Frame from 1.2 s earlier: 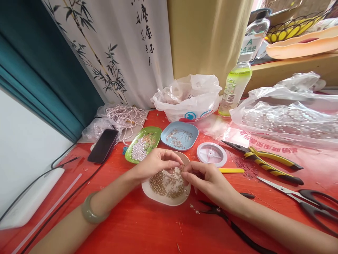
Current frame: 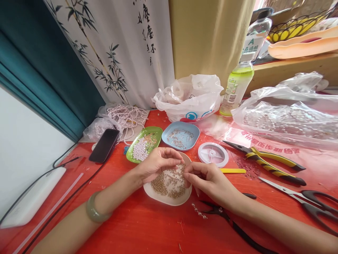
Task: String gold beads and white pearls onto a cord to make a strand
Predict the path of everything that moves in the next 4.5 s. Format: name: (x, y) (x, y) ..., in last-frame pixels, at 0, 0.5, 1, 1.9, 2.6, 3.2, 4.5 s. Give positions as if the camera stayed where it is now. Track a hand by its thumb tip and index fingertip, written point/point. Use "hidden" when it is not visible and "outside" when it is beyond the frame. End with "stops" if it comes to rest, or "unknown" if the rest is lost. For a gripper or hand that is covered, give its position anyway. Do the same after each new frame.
left hand: (182, 163)/(181, 160) (182, 162)/(180, 157) (183, 164)/(181, 159) (183, 163)/(182, 162) (184, 165)/(183, 164) (174, 151)/(174, 151) (147, 146)/(147, 149)

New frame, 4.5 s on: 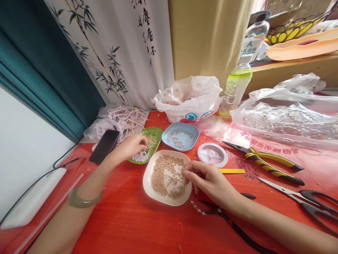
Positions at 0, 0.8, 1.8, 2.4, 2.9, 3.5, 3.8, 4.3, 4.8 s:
left hand: (147, 147)/(147, 149) (179, 160)/(181, 158) (181, 163)/(182, 161) (182, 163)/(183, 159) (181, 164)/(183, 160) (181, 164)/(183, 161) (182, 165)/(186, 164) stops

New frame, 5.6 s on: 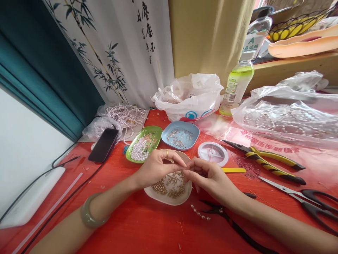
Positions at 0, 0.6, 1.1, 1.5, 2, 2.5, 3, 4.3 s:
left hand: (185, 167)/(185, 167) (147, 138)/(149, 139) (143, 144)/(143, 147) (162, 144)/(163, 144) (184, 162)/(185, 161) (185, 163)/(186, 161) (185, 164)/(187, 163) (185, 164)/(184, 161)

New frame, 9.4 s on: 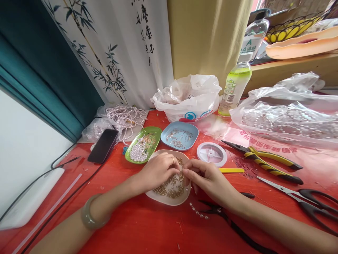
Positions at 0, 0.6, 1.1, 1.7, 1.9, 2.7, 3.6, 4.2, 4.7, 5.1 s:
left hand: (179, 170)/(179, 172) (179, 165)/(182, 167) (180, 163)/(181, 163) (181, 162)/(181, 161) (182, 164)/(182, 161) (183, 165)/(184, 165) (185, 167)/(183, 167) (185, 168)/(183, 169) (180, 157)/(178, 158) (145, 133)/(148, 132)

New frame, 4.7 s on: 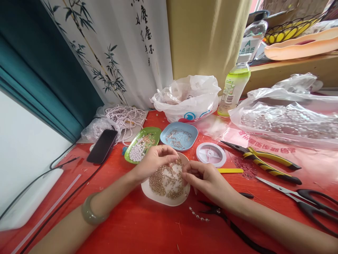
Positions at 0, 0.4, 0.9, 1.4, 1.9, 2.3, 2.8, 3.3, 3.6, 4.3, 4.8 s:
left hand: (179, 157)/(177, 158) (144, 133)/(147, 132) (137, 138)/(145, 138) (141, 139)/(143, 140) (160, 142)/(159, 141) (171, 157)/(172, 156) (179, 177)/(180, 178) (183, 178)/(182, 179) (183, 166)/(183, 166) (181, 163)/(182, 160) (181, 162)/(181, 160)

